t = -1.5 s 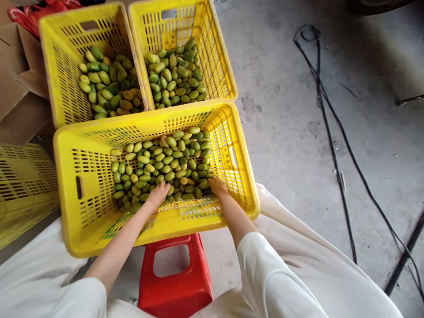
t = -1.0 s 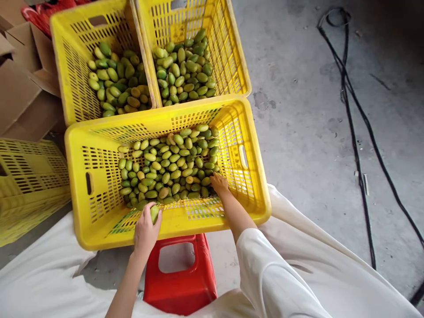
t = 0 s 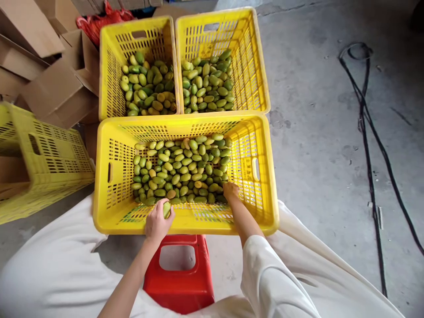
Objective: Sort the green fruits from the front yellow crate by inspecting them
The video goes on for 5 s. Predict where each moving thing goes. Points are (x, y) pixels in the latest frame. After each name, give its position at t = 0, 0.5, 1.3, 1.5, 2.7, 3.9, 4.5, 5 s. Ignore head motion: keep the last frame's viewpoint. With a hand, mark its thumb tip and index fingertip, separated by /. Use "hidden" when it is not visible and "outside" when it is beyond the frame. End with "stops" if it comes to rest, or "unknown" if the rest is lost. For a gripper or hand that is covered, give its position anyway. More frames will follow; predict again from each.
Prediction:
light green mango: (166, 209) (164, 200) (144, 226) (138, 227) (134, 280) (149, 231) (105, 234) (131, 214)
green mango: hidden hidden (219, 218) (218, 218) (218, 268) (205, 226) (207, 204) (204, 196)
left hand: (169, 207)/(168, 201) (166, 206)/(165, 193) (141, 231)/(150, 213) (132, 215)/(143, 216) (130, 273)/(131, 284) (153, 233)/(144, 219) (101, 199)/(110, 216) (122, 209)/(133, 193)
right hand: (219, 192)/(223, 188) (227, 189)/(232, 189) (222, 226)/(228, 211) (220, 217)/(225, 209) (226, 267)/(215, 254) (212, 224)/(214, 211) (214, 184)/(196, 180) (209, 186)/(204, 185)

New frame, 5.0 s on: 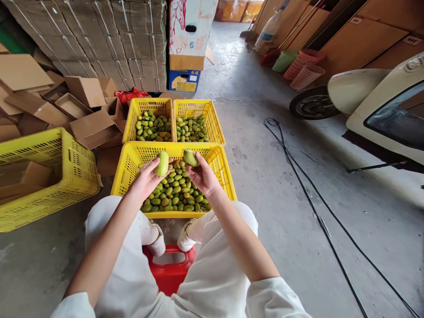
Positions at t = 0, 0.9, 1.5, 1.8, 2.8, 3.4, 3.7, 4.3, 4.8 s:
light green mango: (162, 164) (156, 170) (168, 173) (169, 178) (169, 204) (159, 214) (165, 208) stops
green mango: (191, 158) (191, 169) (187, 168) (187, 169) (184, 202) (189, 211) (188, 204) (187, 205) (187, 210)
left hand: (161, 159)/(164, 156) (163, 161)/(160, 165) (166, 169)/(168, 167) (164, 174)/(167, 167) (170, 208)/(166, 197) (157, 199)/(161, 205) (163, 204)/(165, 199) (166, 207)/(168, 196) (173, 210)/(167, 197)
right hand: (192, 152)/(191, 155) (187, 156)/(187, 161) (181, 161)/(185, 161) (187, 163)/(187, 163) (189, 204)/(190, 200) (192, 204)/(189, 196) (191, 205)/(191, 198) (193, 205)/(191, 194) (184, 210)/(191, 200)

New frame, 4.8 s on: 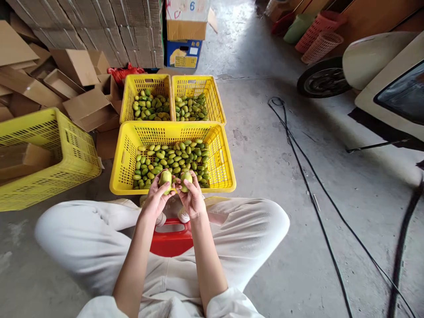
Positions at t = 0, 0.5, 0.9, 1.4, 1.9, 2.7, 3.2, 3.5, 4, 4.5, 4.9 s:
light green mango: (166, 181) (171, 181) (175, 181) (167, 173) (161, 182) (162, 184) (162, 180) (165, 179) (166, 182) (164, 182) (163, 177)
green mango: (186, 181) (189, 174) (193, 177) (187, 169) (187, 176) (186, 184) (190, 176) (183, 172) (193, 184) (183, 179) (189, 177)
left hand: (172, 181)/(167, 171) (170, 181)/(170, 167) (174, 181)/(174, 169) (167, 175)/(164, 170) (157, 171)/(159, 175) (158, 166)/(167, 179) (164, 177)/(163, 175) (164, 177)/(166, 173) (165, 178)/(166, 178) (163, 176)/(169, 172) (163, 177)/(161, 174)
right hand: (183, 180)/(190, 173) (194, 173)/(192, 165) (192, 176)/(196, 166) (189, 170)/(190, 161) (188, 172)/(188, 170) (191, 173)/(187, 175) (194, 172)/(190, 169) (188, 175)/(188, 164) (198, 171)/(192, 179) (186, 178)/(185, 168) (190, 175)/(191, 173)

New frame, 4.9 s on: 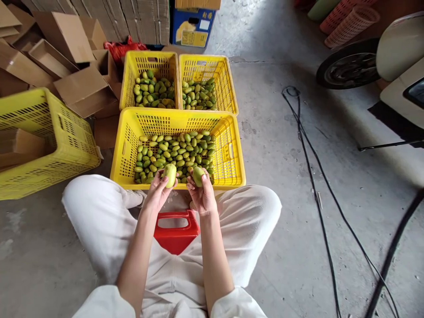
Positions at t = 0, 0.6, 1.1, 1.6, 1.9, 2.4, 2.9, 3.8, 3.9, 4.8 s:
light green mango: (170, 175) (162, 184) (170, 185) (170, 181) (167, 186) (174, 183) (165, 177) (169, 180) stops
green mango: (198, 176) (201, 174) (205, 182) (198, 178) (202, 179) (200, 175) (192, 178) stops
left hand: (170, 176)/(166, 171) (166, 175)/(164, 176) (174, 183)/(173, 177) (167, 175)/(170, 171) (177, 185)/(170, 178) (174, 179)/(175, 172) (161, 172)/(166, 167) (166, 176)/(168, 171) (170, 178)/(168, 173) (174, 180)/(171, 169)
right hand: (201, 174)/(201, 170) (200, 174)/(200, 167) (199, 176)/(201, 168) (201, 173)/(199, 167) (199, 174)/(203, 167) (198, 175)/(202, 162) (198, 175)/(194, 165) (192, 177)/(191, 168) stops

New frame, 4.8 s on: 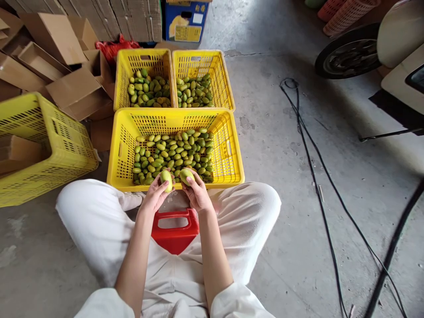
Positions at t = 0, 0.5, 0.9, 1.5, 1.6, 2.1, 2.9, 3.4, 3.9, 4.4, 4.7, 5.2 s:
light green mango: (166, 181) (170, 180) (156, 182) (157, 176) (158, 177) (156, 184) (156, 178) (156, 177) (159, 171) (156, 82) hidden hidden
green mango: (187, 177) (192, 181) (190, 179) (188, 177) (194, 180) (194, 185) (188, 176) (204, 86) hidden hidden hidden hidden
left hand: (170, 181)/(167, 169) (170, 179)/(167, 173) (159, 173)/(160, 179) (155, 173)/(154, 171) (156, 173)/(154, 172) (155, 171)/(155, 174) (160, 168)/(159, 172) (153, 168)/(158, 171) (157, 166)/(158, 165) (136, 103)/(142, 104) (152, 140)/(151, 137) (161, 146)/(157, 140)
right hand: (186, 177)/(185, 170) (186, 176)/(186, 172) (193, 173)/(188, 168) (192, 173)/(188, 173) (198, 170)/(190, 175) (197, 173)/(195, 179) (192, 173)/(192, 172) (227, 103)/(204, 96) (187, 170)/(188, 166) (187, 172)/(185, 175) (189, 172)/(187, 178) (190, 175)/(187, 179)

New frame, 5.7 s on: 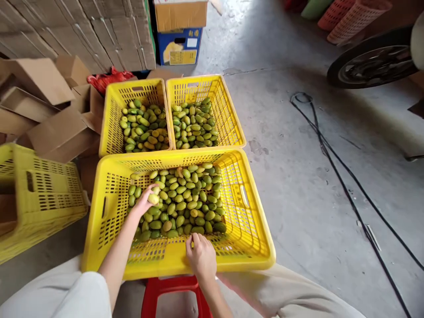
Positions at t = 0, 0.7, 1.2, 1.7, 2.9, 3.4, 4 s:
pale yellow-green mango: (153, 199) (165, 299) outside outside outside (147, 314) (147, 290)
small green mango: (156, 190) (190, 259) (190, 301) (208, 312) outside (195, 314) (186, 303)
left hand: (155, 191)/(157, 184) (165, 290)/(164, 260) outside/(154, 294) outside/(147, 290) outside/(143, 306) outside/(146, 288) (139, 299)/(144, 270)
right hand: (192, 234)/(189, 242) (183, 266)/(185, 243) outside/(192, 280) (218, 317)/(203, 290) outside/(187, 297) outside/(191, 284) outside/(186, 284)

